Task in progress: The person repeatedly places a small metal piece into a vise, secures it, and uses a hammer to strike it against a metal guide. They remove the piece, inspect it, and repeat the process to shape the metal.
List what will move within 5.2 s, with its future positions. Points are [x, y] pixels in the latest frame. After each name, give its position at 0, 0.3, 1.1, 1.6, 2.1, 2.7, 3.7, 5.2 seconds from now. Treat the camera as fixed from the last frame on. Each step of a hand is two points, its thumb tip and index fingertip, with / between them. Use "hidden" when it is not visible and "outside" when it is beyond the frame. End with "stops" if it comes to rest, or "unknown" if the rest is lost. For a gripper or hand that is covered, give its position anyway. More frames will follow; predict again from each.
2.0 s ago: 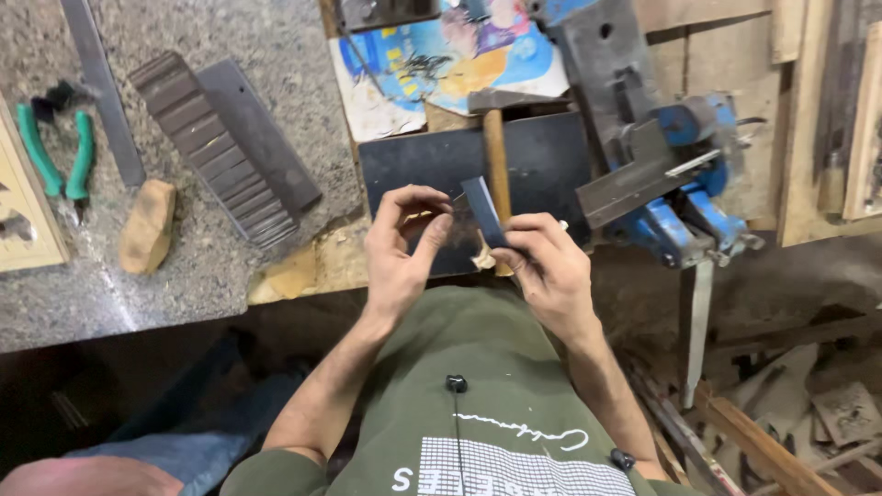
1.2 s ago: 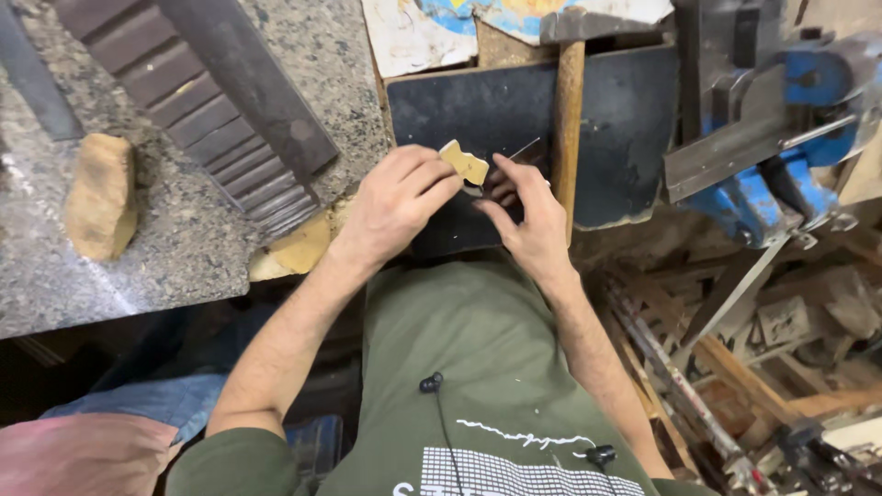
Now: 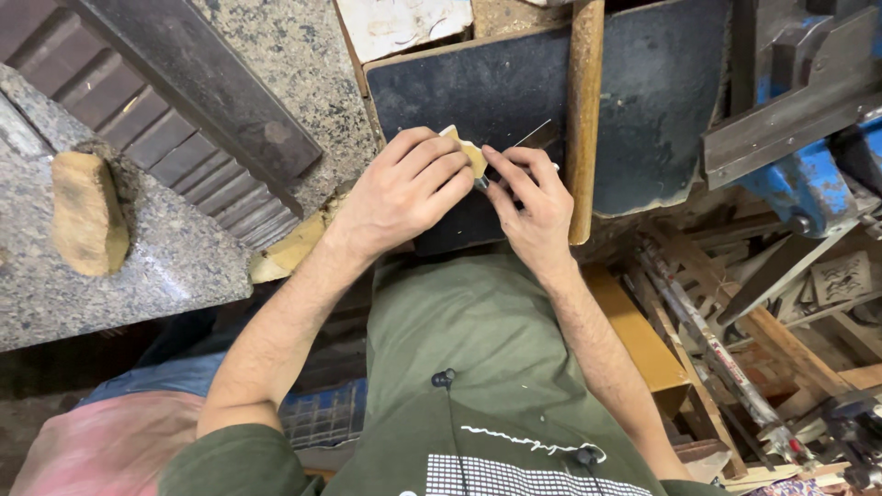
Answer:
curved dark steel strip: [478, 183] [476, 184] [474, 188] [474, 188] [615, 157] outside outside [488, 250]
small yellow cut-out template: [464, 152] [472, 160] [468, 160] [468, 166] [485, 175] [507, 187] [507, 187] [469, 198]
long steel lever handle of the blue bender: [774, 273] [774, 273] [774, 273] [774, 273] [774, 273] [742, 288] [715, 270] [774, 276]
left hand: [455, 184]/[468, 165] [447, 182]/[460, 156] [441, 183]/[457, 161] [438, 182]/[461, 174] [569, 174]/[609, 149] outside outside [438, 237]/[467, 233]
right hand: [488, 183]/[488, 150] [487, 185]/[490, 153] [486, 188]/[487, 156] [483, 190]/[487, 158] [727, 264]/[787, 251] [752, 353]/[764, 360] [732, 333]/[740, 335] [500, 245]/[522, 200]

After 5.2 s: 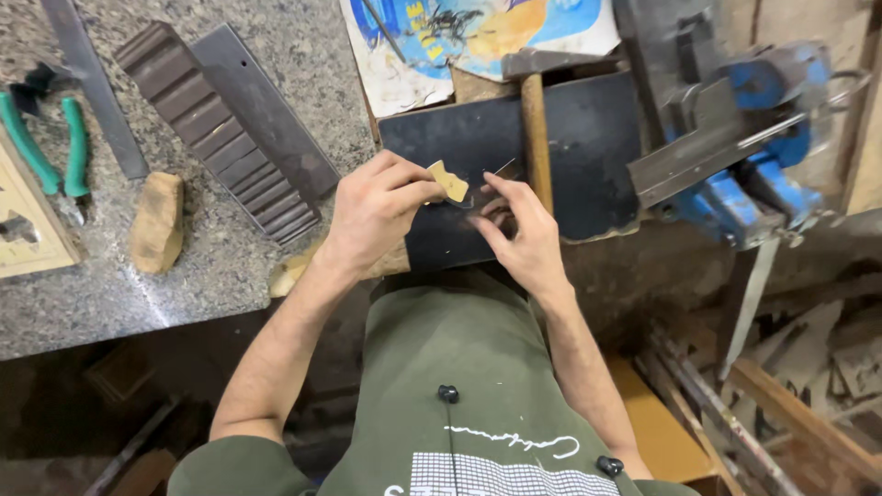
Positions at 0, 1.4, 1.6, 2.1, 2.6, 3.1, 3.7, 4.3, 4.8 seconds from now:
curved dark steel strip: [458, 205] [442, 191] [439, 193] [439, 194] [438, 194] [442, 195] [438, 200] [447, 193] [579, 120]
left hand: [421, 197]/[440, 187] [419, 182]/[428, 164] [415, 184]/[425, 168] [419, 179]/[427, 165] [422, 179]/[426, 165] [416, 185]/[429, 166] [416, 191]/[428, 169] [420, 187]/[438, 177] [566, 145]/[567, 120]
right hand: [473, 220]/[484, 176] [455, 200]/[454, 170] [452, 203]/[451, 173] [451, 203]/[450, 173] [451, 203]/[451, 174] [454, 206]/[453, 175] [451, 208]/[451, 179] [462, 211]/[480, 175] [726, 275]/[760, 265]

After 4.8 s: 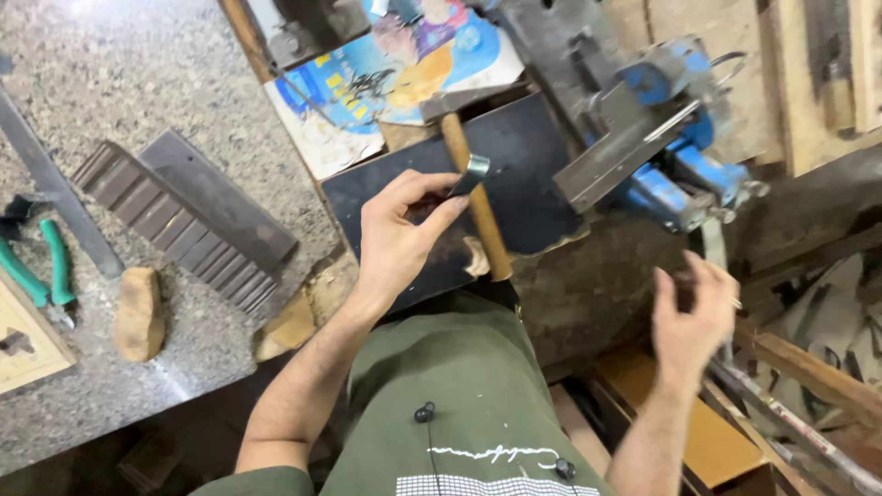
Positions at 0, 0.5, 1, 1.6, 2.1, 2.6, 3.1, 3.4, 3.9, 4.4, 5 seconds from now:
curved dark steel strip: [467, 179] [614, 33] [621, 6] [609, 15] [626, 51] [469, 166] [364, 244] stops
small yellow cut-out template: [386, 225] [390, 217] [390, 217] [390, 217] [390, 217] [390, 217] [363, 227] [369, 226] stops
long steel lever handle of the blue bender: [717, 269] [711, 295] [707, 289] [701, 275] [703, 288] [709, 283] stops
left hand: [461, 202]/[458, 180] [604, 55]/[605, 25] [603, 24]/[621, 1] [600, 34]/[611, 18] [604, 68]/[627, 48] [386, 206]/[403, 192] [326, 245]/[336, 233] [337, 244]/[344, 229] stops
right hand: [660, 274]/[686, 261] [726, 351]/[748, 355] [751, 348]/[771, 354] [735, 339]/[753, 339] [713, 327]/[735, 320] [439, 273]/[442, 235] [390, 244]/[367, 213] [391, 245]/[368, 213] [395, 242]/[372, 215] [392, 243]/[370, 216] [344, 137]/[333, 117]

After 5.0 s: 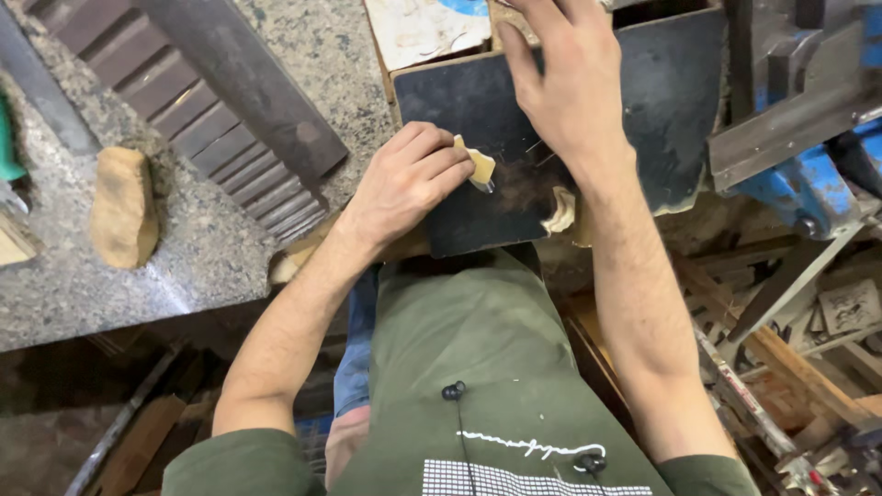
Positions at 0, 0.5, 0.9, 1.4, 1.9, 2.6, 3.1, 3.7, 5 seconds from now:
curved dark steel strip: [484, 186] [481, 186] [547, 155] [834, 104] outside outside outside outside [480, 196]
long steel lever handle of the blue bender: [784, 287] [784, 287] [784, 287] [784, 287] [735, 287] [746, 293] [740, 289] [752, 283] [789, 273]
left hand: [454, 180]/[468, 158] [457, 184]/[469, 161] [522, 182]/[511, 131] [759, 153]/[763, 129] outside outside outside outside [435, 195]/[456, 186]
right hand: [506, 28]/outside [494, 195]/[493, 171] [549, 202]/[554, 188] [814, 250]/[835, 220] [744, 340]/[753, 345] [778, 360]/[790, 369] [763, 344]/[772, 351] [763, 341]/[772, 345] [485, 202]/[495, 178]

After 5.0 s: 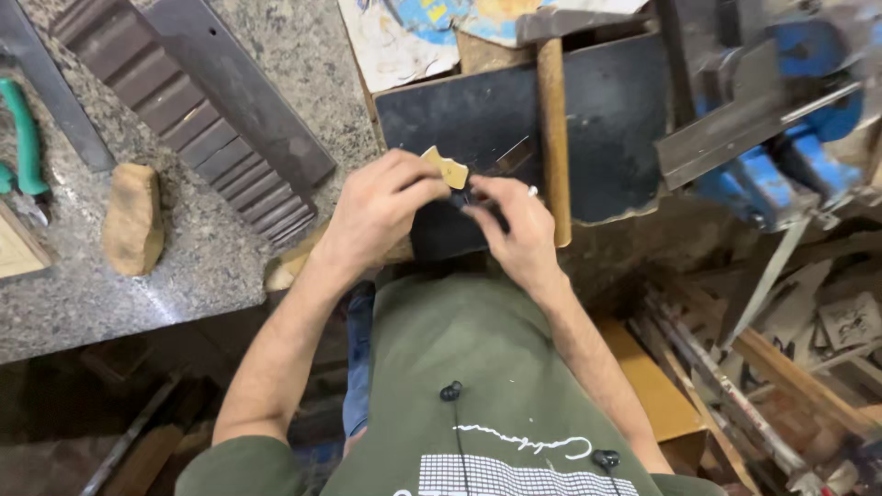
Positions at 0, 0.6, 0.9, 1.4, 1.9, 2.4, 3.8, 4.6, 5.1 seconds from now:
curved dark steel strip: [462, 198] [440, 202] [462, 207] [457, 174] [457, 171] [457, 170] [456, 176] [455, 174] [455, 181]
small yellow cut-out template: [446, 168] [448, 148] [448, 148] [450, 142] [452, 142] [454, 147] [448, 153] [444, 153] [444, 162]
left hand: [420, 197]/[439, 188] [423, 189]/[444, 167] [435, 193]/[448, 178] [426, 170]/[442, 147] [432, 168]/[446, 143] [431, 162]/[445, 140] [425, 172]/[438, 158] [428, 174]/[439, 158] [428, 183]/[439, 166]
right hand: [468, 205]/[475, 182] [451, 228]/[451, 214] [480, 221]/[480, 211] [473, 182]/[471, 139] [472, 179]/[468, 140] [472, 178]/[466, 141] [470, 181]/[467, 147] [498, 156]/[489, 127] unknown

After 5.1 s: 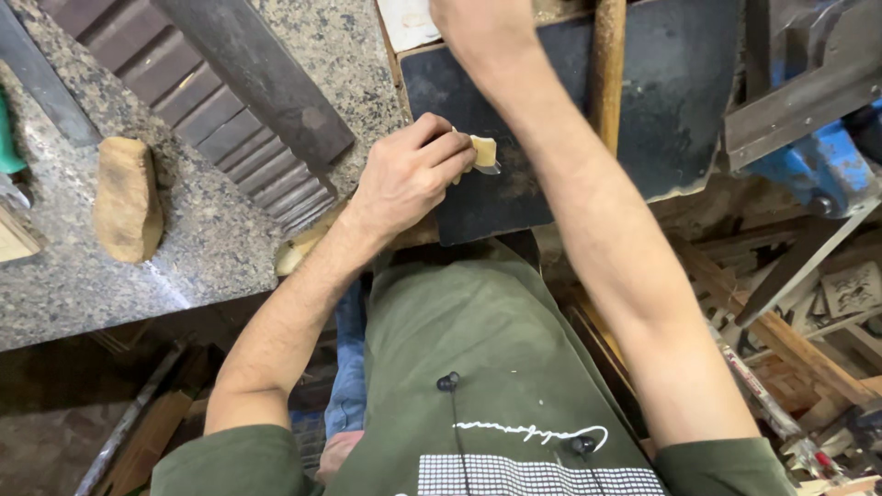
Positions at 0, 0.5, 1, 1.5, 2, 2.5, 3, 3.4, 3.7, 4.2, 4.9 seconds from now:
curved dark steel strip: [488, 169] [485, 162] [485, 158] [484, 158] [481, 163] [481, 161] [481, 161] [481, 160] [481, 160] [480, 159] [581, 188]
small yellow cut-out template: [481, 150] [478, 143] [478, 138] [476, 138] [474, 143] [474, 139] [475, 139] [475, 138] [475, 137] [473, 136] [505, 141]
thin metal scriber: hidden hidden [552, 119] [503, 143] [538, 127] [496, 149] [498, 152] [496, 151] [497, 151] [516, 121] [572, 131]
left hand: [457, 170]/[472, 152] [456, 161]/[466, 145] [458, 157]/[469, 137] [459, 161]/[468, 140] [459, 158]/[466, 142] [459, 159]/[467, 138] [462, 155]/[467, 138] [461, 158]/[467, 140] [460, 157]/[468, 138] [452, 158]/[464, 139] [566, 200]/[582, 168]

